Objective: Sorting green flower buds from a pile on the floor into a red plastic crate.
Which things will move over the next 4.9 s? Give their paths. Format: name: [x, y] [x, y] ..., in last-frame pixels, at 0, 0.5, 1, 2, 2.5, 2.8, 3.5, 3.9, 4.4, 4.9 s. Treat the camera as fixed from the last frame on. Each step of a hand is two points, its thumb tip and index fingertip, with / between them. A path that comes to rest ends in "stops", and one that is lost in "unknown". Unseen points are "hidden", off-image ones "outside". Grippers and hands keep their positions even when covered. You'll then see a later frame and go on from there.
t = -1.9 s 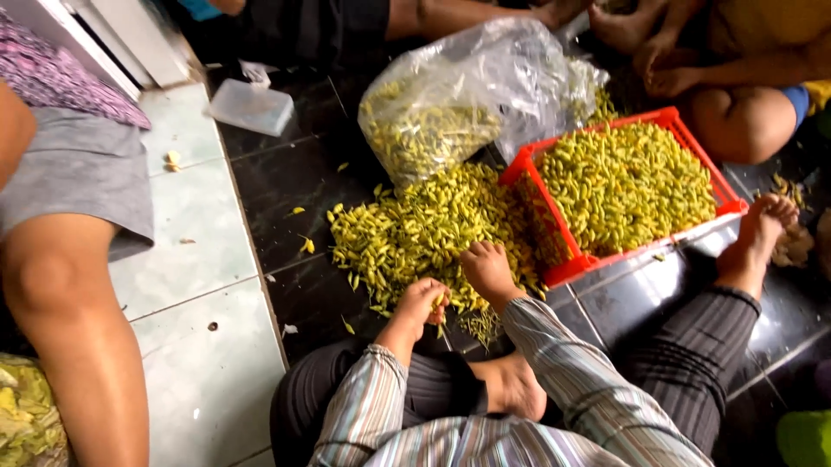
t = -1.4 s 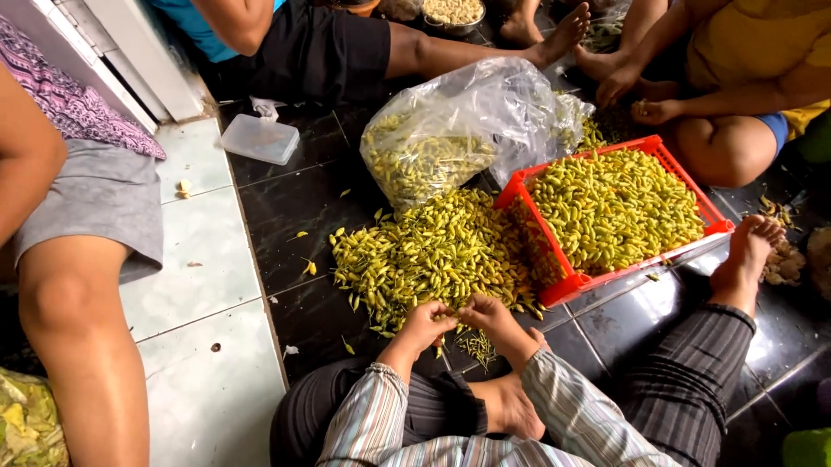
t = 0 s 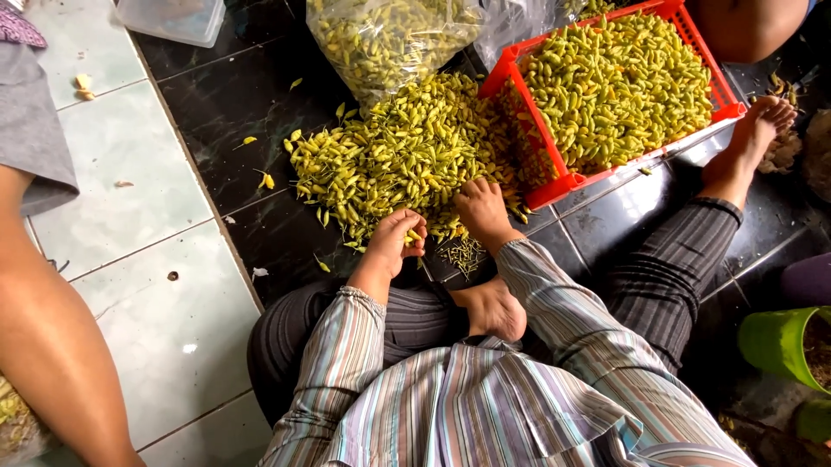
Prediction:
handful of green buds: [412, 235] [419, 242] [418, 232] [413, 237] [420, 241] [417, 234] [405, 226] [409, 230] [423, 250] [421, 240]
left hand: [417, 216]/[422, 222] [431, 223]/[431, 221] [438, 227]/[435, 224] [417, 215]/[420, 220] [434, 228]/[432, 229] [433, 227]/[430, 228] [407, 209]/[414, 210] [414, 213]/[414, 214] [440, 233]/[437, 239] [436, 234]/[432, 235]
right hand: [458, 203]/[460, 202] [444, 216]/[446, 207] [436, 216]/[440, 223] [445, 242]/[448, 241] [438, 235]/[440, 234] [438, 230]/[442, 233] [451, 254]/[455, 245] [435, 256]/[442, 251] [441, 238]/[440, 230] [440, 228]/[449, 235]

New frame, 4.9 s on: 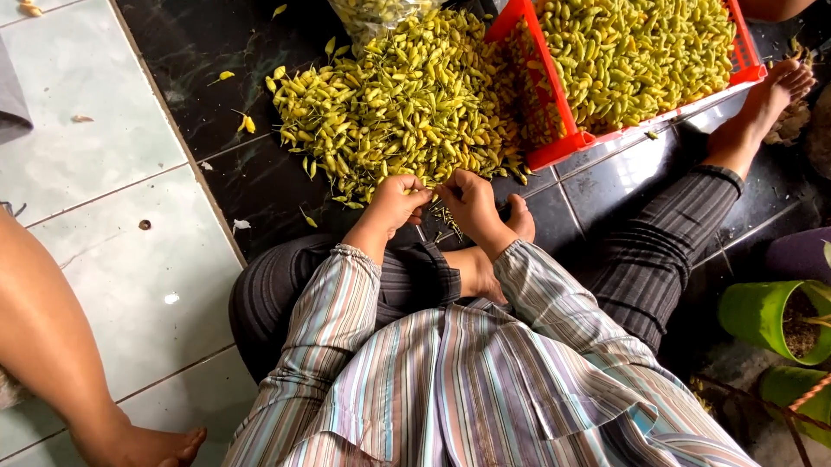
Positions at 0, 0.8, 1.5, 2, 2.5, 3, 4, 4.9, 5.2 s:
handful of green buds: [415, 198] [394, 188] [388, 180] [381, 182] [397, 193] [417, 209] [404, 196] [414, 204] [412, 199]
left hand: [431, 192]/[427, 194] [399, 164]/[399, 166] [372, 153]/[389, 165] [372, 157]/[380, 163] [403, 171]/[404, 173] [436, 192]/[431, 194] [409, 171]/[413, 177] [432, 190]/[426, 190] [422, 181]/[417, 183]
right hand: [438, 186]/[446, 194] [443, 212]/[444, 211] [417, 182]/[414, 169] [403, 216]/[402, 213] [432, 195]/[431, 193] [439, 183]/[440, 187] [450, 194]/[457, 191] [436, 198]/[441, 198] [463, 203]/[467, 199]

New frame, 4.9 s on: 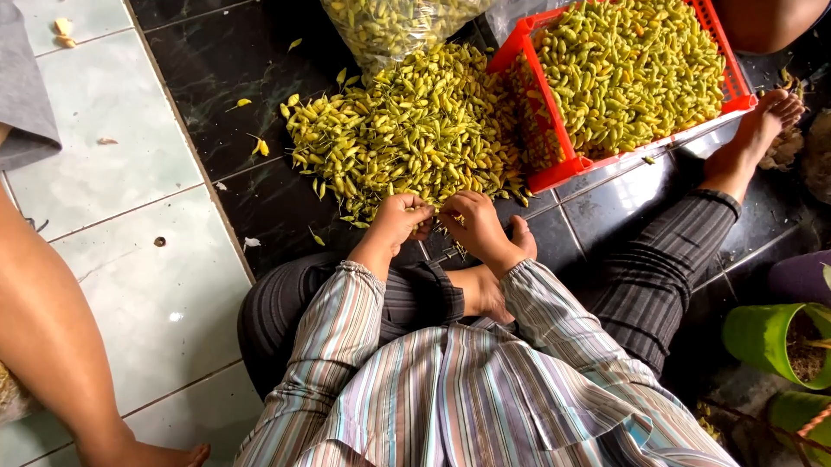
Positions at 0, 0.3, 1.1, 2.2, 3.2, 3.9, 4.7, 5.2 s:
left hand: [435, 207]/[429, 208] [425, 199]/[421, 201] [432, 206]/[427, 208] [438, 209]/[430, 215] [428, 207]/[429, 206] [436, 225]/[432, 226] [420, 196]/[426, 190] [432, 212]/[433, 210]
right hand: [439, 215]/[444, 215] [466, 220]/[469, 216] [455, 218]/[459, 214] [441, 207]/[447, 211] [466, 225]/[469, 220] [450, 218]/[457, 223] [467, 196]/[475, 185] [478, 196]/[481, 191]

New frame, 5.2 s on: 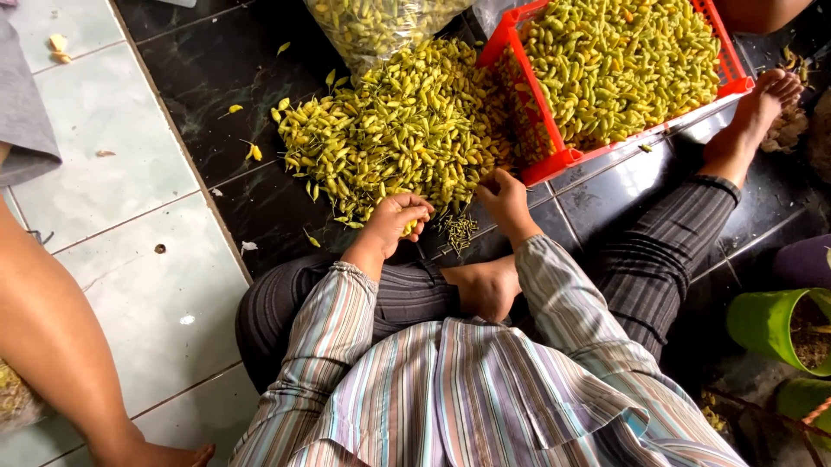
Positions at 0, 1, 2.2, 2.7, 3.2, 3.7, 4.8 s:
handful of green buds: [412, 224] [428, 242] [417, 248] [401, 232] [398, 230] [419, 244] [413, 237]
left hand: [428, 209]/[429, 207] [442, 250]/[435, 240] [438, 230]/[432, 232] [410, 209]/[406, 214] [404, 205]/[403, 212] [437, 216]/[432, 222] [426, 214]/[429, 214]
right hand: [475, 191]/[479, 186] [446, 232]/[449, 238] [445, 230]/[445, 226] [446, 225]/[445, 222] [418, 244]/[414, 243] [443, 226]/[442, 217] [448, 226]/[454, 228]

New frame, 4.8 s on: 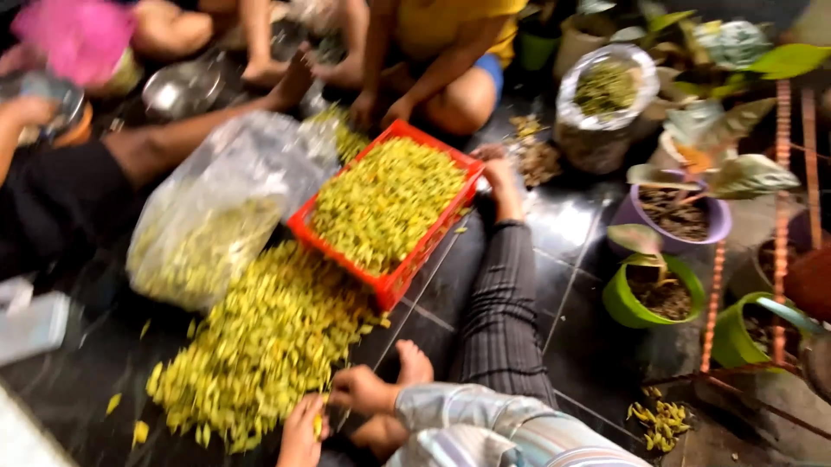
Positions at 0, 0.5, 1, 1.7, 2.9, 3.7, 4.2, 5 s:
left hand: [319, 395]/[324, 392] [323, 392]/[329, 397] [302, 399]/[305, 397] [269, 295]/[284, 291] [220, 442]/[239, 429] [303, 411]/[302, 404] [305, 411]/[305, 410] [307, 408]/[308, 410]
right hand: [331, 398]/[338, 395] [343, 395]/[346, 393] [346, 389]/[339, 379] [349, 349]/[352, 342] [277, 440]/[279, 438] [306, 405]/[308, 404] [332, 394]/[333, 386] [317, 363]/[316, 359]

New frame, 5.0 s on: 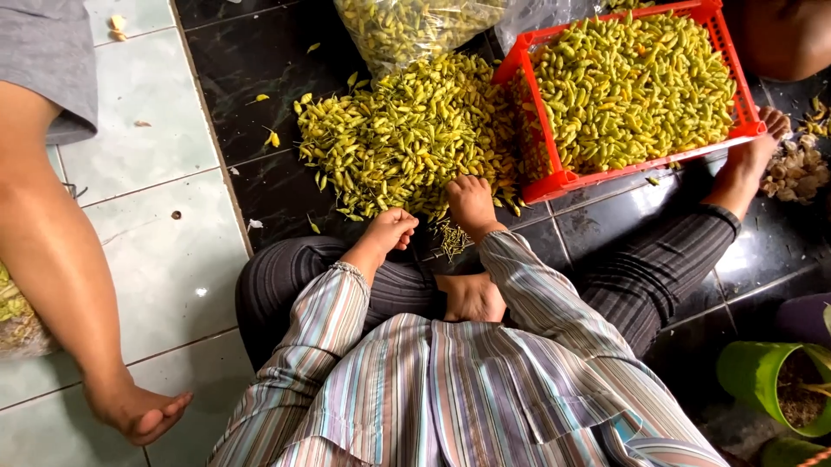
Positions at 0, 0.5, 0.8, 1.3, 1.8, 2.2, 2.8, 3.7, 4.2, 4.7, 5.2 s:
handful of green buds: [406, 231] [420, 237] [424, 239] [421, 228] [418, 223] [422, 243] [424, 237] [419, 227] [420, 234] [400, 217] [400, 221]
left hand: [416, 222]/[415, 224] [430, 247]/[425, 240] [429, 244]/[423, 247] [423, 221]/[425, 230] [429, 229]/[425, 221] [430, 235]/[428, 240] [429, 231]/[428, 242] [431, 231]/[427, 228] [429, 237]/[424, 240] [408, 196]/[409, 206] [406, 195]/[408, 208]
right hand: [447, 193]/[449, 189] [427, 231]/[437, 239] [435, 226]/[445, 232] [444, 181]/[440, 181] [431, 214]/[440, 218] [430, 227]/[434, 230] [449, 229]/[451, 220] [442, 208]/[443, 206] [433, 221]/[437, 225] [436, 242]/[436, 239] [448, 180]/[455, 180]

